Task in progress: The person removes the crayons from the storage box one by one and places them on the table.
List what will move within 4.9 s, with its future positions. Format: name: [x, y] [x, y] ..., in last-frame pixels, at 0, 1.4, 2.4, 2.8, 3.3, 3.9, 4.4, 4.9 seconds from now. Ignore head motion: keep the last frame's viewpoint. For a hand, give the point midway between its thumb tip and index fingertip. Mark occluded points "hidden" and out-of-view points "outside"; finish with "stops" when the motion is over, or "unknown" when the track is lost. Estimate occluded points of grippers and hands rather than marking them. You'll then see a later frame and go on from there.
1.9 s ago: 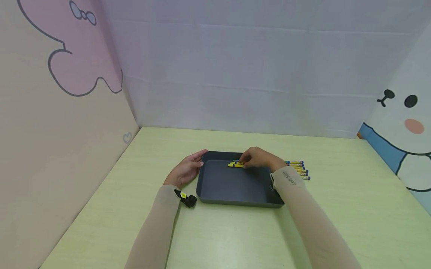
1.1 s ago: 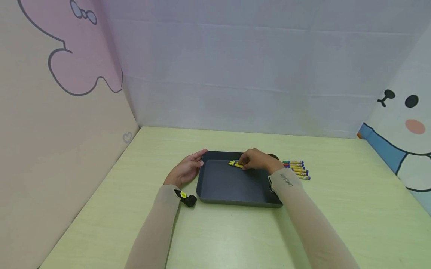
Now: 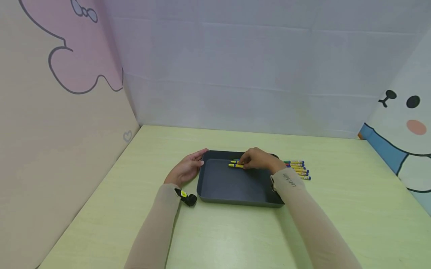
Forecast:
yellow crayon: [239, 166] [248, 163] [271, 164] [280, 165] [290, 168] [296, 173] [296, 178] [296, 178]
right hand: [240, 166] [252, 163] [273, 165] [282, 167] [291, 169] [297, 174] [297, 178] [297, 179]

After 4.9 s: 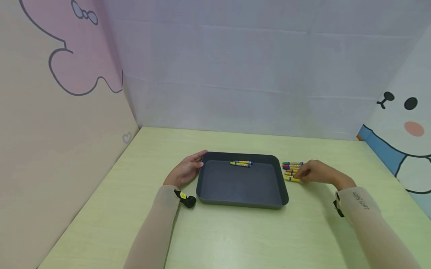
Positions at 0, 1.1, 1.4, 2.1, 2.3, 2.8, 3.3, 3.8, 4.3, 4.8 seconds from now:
right hand: [296, 181] [295, 175] [291, 171] [270, 157] [264, 156] [250, 158] [244, 160] [243, 164] [242, 166] [242, 168]

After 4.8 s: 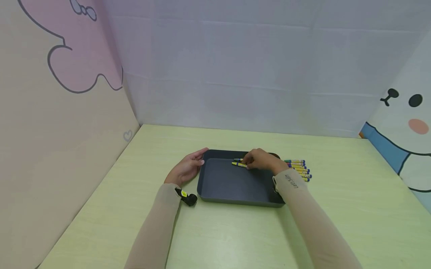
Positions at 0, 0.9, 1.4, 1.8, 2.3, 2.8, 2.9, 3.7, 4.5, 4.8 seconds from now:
yellow-green crayon: [242, 165] [242, 166] [243, 165] [245, 162] [254, 158] [269, 158] [273, 159] [288, 163] [298, 174] [298, 178]
right hand: [243, 166] [243, 167] [244, 165] [247, 162] [256, 159] [272, 159] [276, 160] [291, 165] [298, 174] [299, 178]

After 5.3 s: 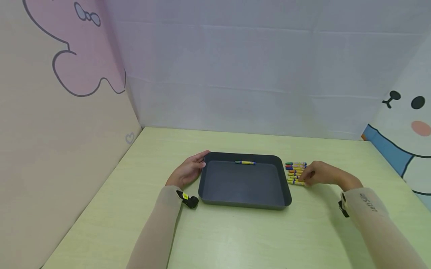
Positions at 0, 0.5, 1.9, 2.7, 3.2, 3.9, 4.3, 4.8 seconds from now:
right hand: [301, 183] [301, 185] [293, 170] [272, 156] [259, 156] [248, 161] [248, 163] [246, 167]

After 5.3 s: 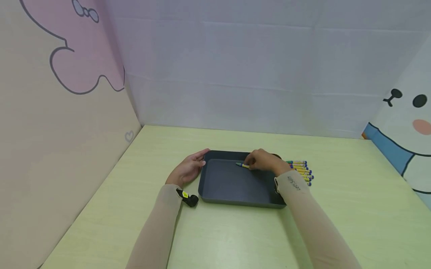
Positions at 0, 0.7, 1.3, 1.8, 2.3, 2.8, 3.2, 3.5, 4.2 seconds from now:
gray-blue crayon with yellow wrapper: [246, 166] [245, 166] [247, 163] [254, 162] [269, 163] [286, 166] [296, 171] [298, 176] [300, 185]
right hand: [245, 167] [245, 167] [247, 165] [255, 164] [270, 164] [287, 167] [297, 171] [301, 178] [301, 186]

